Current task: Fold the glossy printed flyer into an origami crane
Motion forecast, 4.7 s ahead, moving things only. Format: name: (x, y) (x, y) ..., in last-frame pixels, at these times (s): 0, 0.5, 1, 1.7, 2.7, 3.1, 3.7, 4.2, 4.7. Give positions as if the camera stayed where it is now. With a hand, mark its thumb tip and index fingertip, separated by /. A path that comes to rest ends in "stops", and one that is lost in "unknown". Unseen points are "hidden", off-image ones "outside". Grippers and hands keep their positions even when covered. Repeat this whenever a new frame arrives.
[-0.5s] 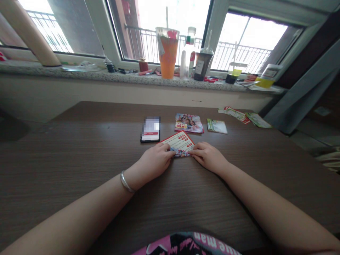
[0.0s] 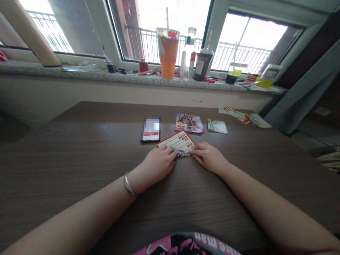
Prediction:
left hand: (175, 160)/(179, 154) (178, 164)/(182, 155) (178, 169)/(185, 156) unknown
right hand: (192, 156)/(188, 155) (192, 155)/(188, 154) (192, 156)/(188, 155) (192, 156)/(187, 154) (193, 158)/(189, 157) (198, 156)/(196, 157) (205, 153)/(202, 157) (209, 152)/(207, 157) (195, 160)/(185, 158)

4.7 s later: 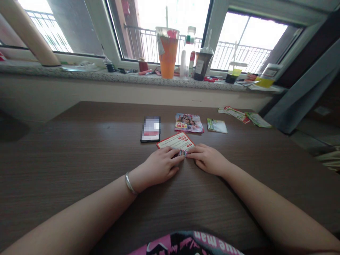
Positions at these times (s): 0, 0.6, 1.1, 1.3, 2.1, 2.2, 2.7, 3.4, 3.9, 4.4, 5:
glossy printed square flyer: (179, 145) (179, 145) (180, 146) (180, 146) (180, 147) (180, 147) (181, 146) (184, 160) (184, 155) stops
left hand: (180, 169)/(185, 158) (177, 167)/(183, 159) (173, 164)/(175, 163) (169, 163)/(172, 165) (167, 160)/(169, 163) (169, 160)/(170, 161) (174, 163)/(177, 159) (177, 165)/(182, 162) (175, 162)/(181, 156) (175, 168)/(181, 153) (176, 166)/(179, 152)
right hand: (195, 160)/(185, 158) (194, 160)/(186, 158) (195, 161)/(187, 159) (195, 161)/(187, 158) (197, 160)/(188, 159) (197, 159)/(188, 158) (197, 155)/(188, 152) (198, 155)/(189, 152) (194, 161)/(187, 156) (193, 173)/(185, 158) (193, 175)/(184, 162)

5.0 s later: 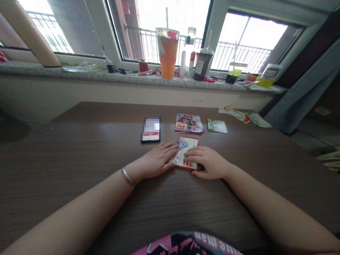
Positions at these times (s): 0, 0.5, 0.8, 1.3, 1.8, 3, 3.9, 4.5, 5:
glossy printed square flyer: (185, 153) (186, 151) (191, 151) (194, 149) (194, 149) stops
left hand: (177, 165)/(180, 151) (177, 165)/(181, 152) (178, 163)/(183, 156) (179, 175)/(188, 155) (180, 176)/(188, 155) (180, 177)/(190, 160) (181, 174)/(189, 162) (181, 173)/(188, 163) (180, 168)/(180, 169)
right hand: (193, 174)/(184, 161) (193, 163)/(190, 165) (197, 156)/(198, 160) (199, 148)/(201, 152) (199, 149)/(201, 150) (191, 155)/(193, 156) stops

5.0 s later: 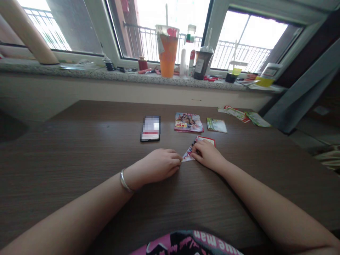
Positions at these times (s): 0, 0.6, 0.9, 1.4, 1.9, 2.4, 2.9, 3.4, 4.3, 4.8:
glossy printed square flyer: (197, 148) (196, 148) (197, 148) (196, 147) (196, 148) (196, 148) (189, 144) stops
left hand: (180, 167)/(179, 169) (177, 166)/(184, 163) (179, 168)/(186, 164) (180, 168)/(185, 164) (177, 168)/(182, 165) (174, 164)/(179, 165) (178, 172)/(186, 159) (179, 172)/(185, 160) stops
right hand: (191, 154)/(195, 155) (191, 154)/(194, 155) (191, 153)/(195, 155) (190, 152)/(194, 154) (190, 153)/(194, 154) (191, 154)/(195, 155) (191, 150)/(190, 147) (190, 158)/(186, 159) (190, 159)/(188, 160) (187, 155)/(190, 156)

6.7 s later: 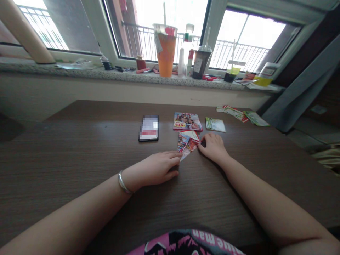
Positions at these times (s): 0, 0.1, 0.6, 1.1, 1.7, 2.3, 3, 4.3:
glossy printed square flyer: (187, 143) (187, 143) (188, 143) (187, 144) (182, 150) (181, 153) (181, 151) (180, 157)
left hand: (178, 174)/(182, 166) (178, 173)/(182, 165) (178, 173)/(184, 165) (179, 172)/(182, 166) (179, 175)/(183, 152) (176, 170)/(182, 152) (177, 166)/(180, 152) (172, 150)/(173, 140)
right hand: (198, 144)/(202, 142) (199, 143)/(202, 142) (201, 143)/(202, 143) (200, 140)/(199, 140) (189, 154)/(186, 143) (188, 156)/(187, 143) (196, 141)/(193, 148) (190, 159)/(182, 150)

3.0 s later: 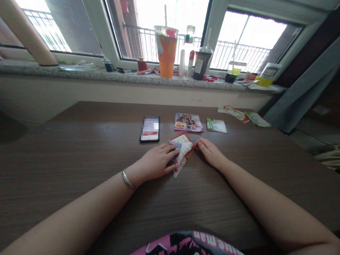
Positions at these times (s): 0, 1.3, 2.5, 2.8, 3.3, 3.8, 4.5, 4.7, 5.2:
left hand: (178, 167)/(181, 153) (173, 151)/(174, 141) (169, 155)/(171, 152) (166, 155)/(169, 154) (168, 153)/(166, 152) (170, 152)/(166, 147) (169, 152)/(165, 149) (168, 149)/(167, 147) (166, 150)/(165, 148)
right hand: (197, 142)/(194, 148) (191, 160)/(183, 151) (199, 162)/(189, 153) (198, 157)/(190, 154) (198, 153)/(194, 154) (196, 150)/(196, 142) (192, 152)/(193, 140) (194, 152)/(193, 141) (197, 151)/(193, 143)

